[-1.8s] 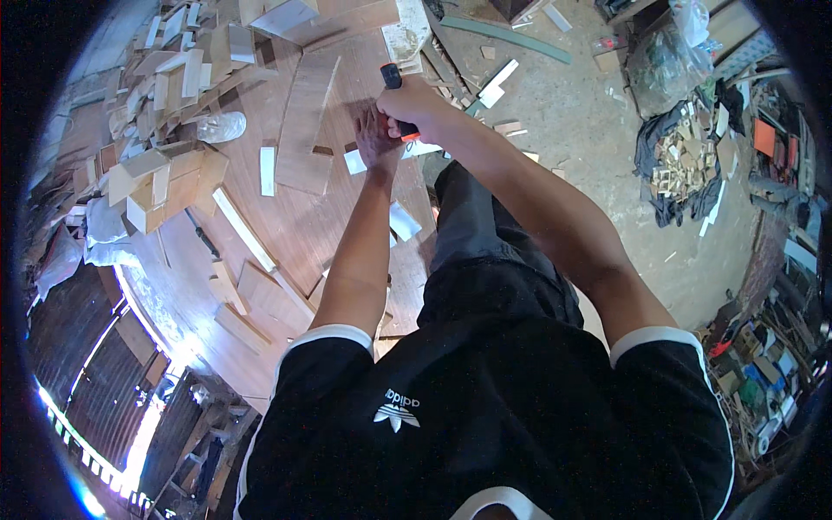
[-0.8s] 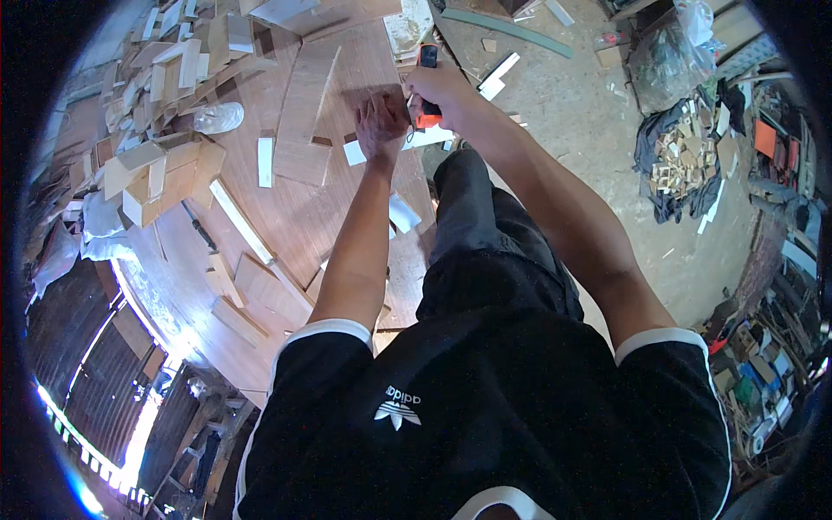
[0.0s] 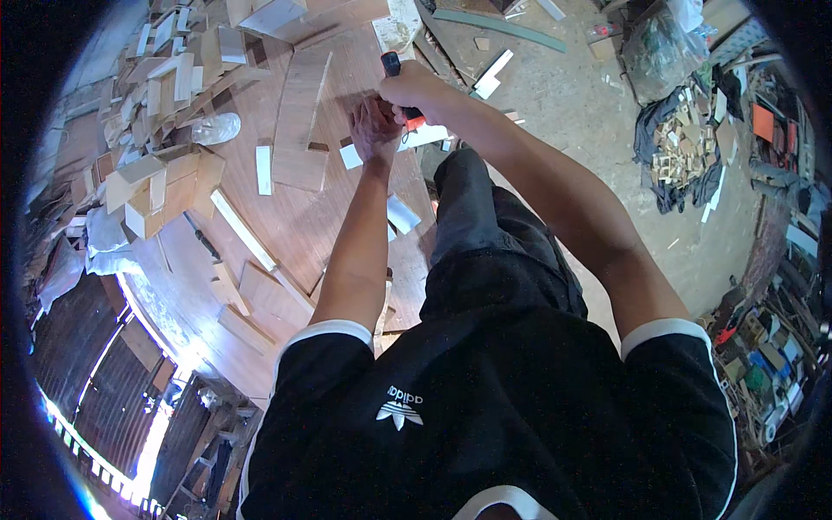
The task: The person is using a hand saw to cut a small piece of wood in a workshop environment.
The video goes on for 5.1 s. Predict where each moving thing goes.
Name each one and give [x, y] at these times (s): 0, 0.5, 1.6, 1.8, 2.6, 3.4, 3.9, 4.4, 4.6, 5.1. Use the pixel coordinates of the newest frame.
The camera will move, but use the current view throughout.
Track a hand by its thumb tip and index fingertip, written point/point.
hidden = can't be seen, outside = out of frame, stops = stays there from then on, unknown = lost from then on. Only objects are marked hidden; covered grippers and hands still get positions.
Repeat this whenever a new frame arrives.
hand saw with orange and black handle: [407, 107] [403, 107] [464, 70] [472, 100] [484, 107] [559, 240] [442, 288] [385, 220] [387, 202] [390, 212]
white-faced wood piece with black markings: [367, 103] [362, 106] [373, 106] [375, 108] [393, 143] [444, 298] [427, 374] [416, 394] [404, 367] [420, 354]
left hand: [401, 107]/[380, 105] [398, 104]/[379, 102] [387, 108]/[376, 101] [381, 110]/[374, 101] [385, 160]/[378, 151] [432, 306]/[414, 291] [427, 373]/[405, 369] [419, 392]/[402, 384] [403, 375]/[397, 365] [414, 366]/[424, 359]
right hand: [383, 92]/[386, 91] [383, 89]/[385, 91] [465, 105]/[475, 105] [440, 126]/[453, 115] [474, 128]/[475, 125] [562, 280]/[570, 269] [475, 313]/[467, 293] [431, 289]/[407, 273] [427, 271]/[400, 255] [427, 275]/[410, 258]

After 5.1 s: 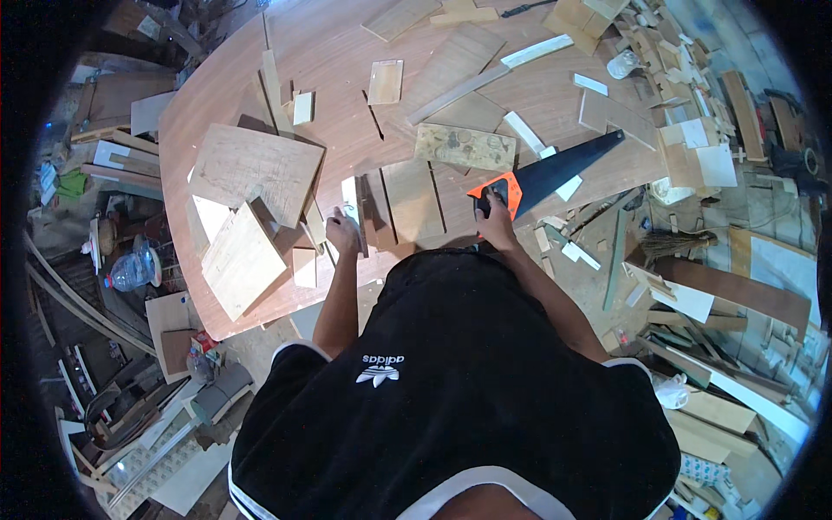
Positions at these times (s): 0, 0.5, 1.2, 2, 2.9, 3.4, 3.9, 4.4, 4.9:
hand saw with orange and black handle: [546, 175] [543, 177] [546, 181] [609, 257] [610, 307] [620, 245] [653, 229] [663, 217] [658, 216]
small brown wood board: [378, 208] [378, 208] [387, 187] [560, 211] [602, 193] [622, 183] stops
left hand: [338, 207]/[342, 219] [374, 206]/[361, 204] [393, 205]/[374, 187] [514, 199]/[529, 185] [570, 200]/[589, 194] [589, 182]/[603, 177] [608, 185]/[605, 180] [605, 178]/[607, 174] [602, 185]/[608, 181]
right hand: [476, 209]/[488, 193] [487, 209]/[490, 200] [483, 215]/[495, 206] [569, 290]/[574, 295] [593, 315]/[585, 322] [607, 246]/[609, 250] [637, 233]/[636, 239] [646, 222]/[654, 222] [642, 217]/[648, 215]

